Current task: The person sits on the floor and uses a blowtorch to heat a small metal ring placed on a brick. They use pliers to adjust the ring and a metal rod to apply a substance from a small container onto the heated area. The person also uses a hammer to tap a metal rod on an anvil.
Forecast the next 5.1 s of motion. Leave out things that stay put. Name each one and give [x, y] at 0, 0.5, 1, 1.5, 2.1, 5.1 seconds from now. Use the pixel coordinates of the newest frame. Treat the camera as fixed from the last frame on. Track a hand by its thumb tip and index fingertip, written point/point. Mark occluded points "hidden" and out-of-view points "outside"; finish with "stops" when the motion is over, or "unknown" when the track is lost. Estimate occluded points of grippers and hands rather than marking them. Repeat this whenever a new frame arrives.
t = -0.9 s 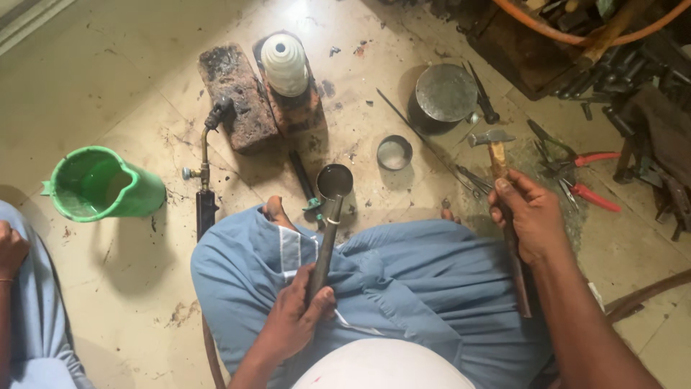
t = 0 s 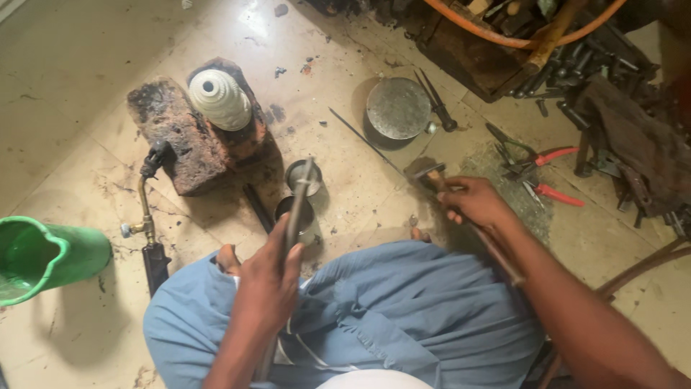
tapered metal rod (ring mandrel): [292, 232] [367, 169] [369, 166] [369, 165] [343, 166] hidden
small wooden-handled hammer: [471, 221] [473, 196] [438, 166] [434, 170] [516, 205] [521, 212]
left hand: [299, 246]/[286, 213] [370, 185]/[357, 168] [371, 182]/[357, 161] [367, 180]/[356, 164] [348, 186]/[332, 158] unknown
right hand: [439, 197]/[439, 184] [458, 176]/[471, 150] [425, 171]/[419, 140] [422, 171]/[421, 143] [502, 181]/[500, 179] [453, 342]/[460, 322]

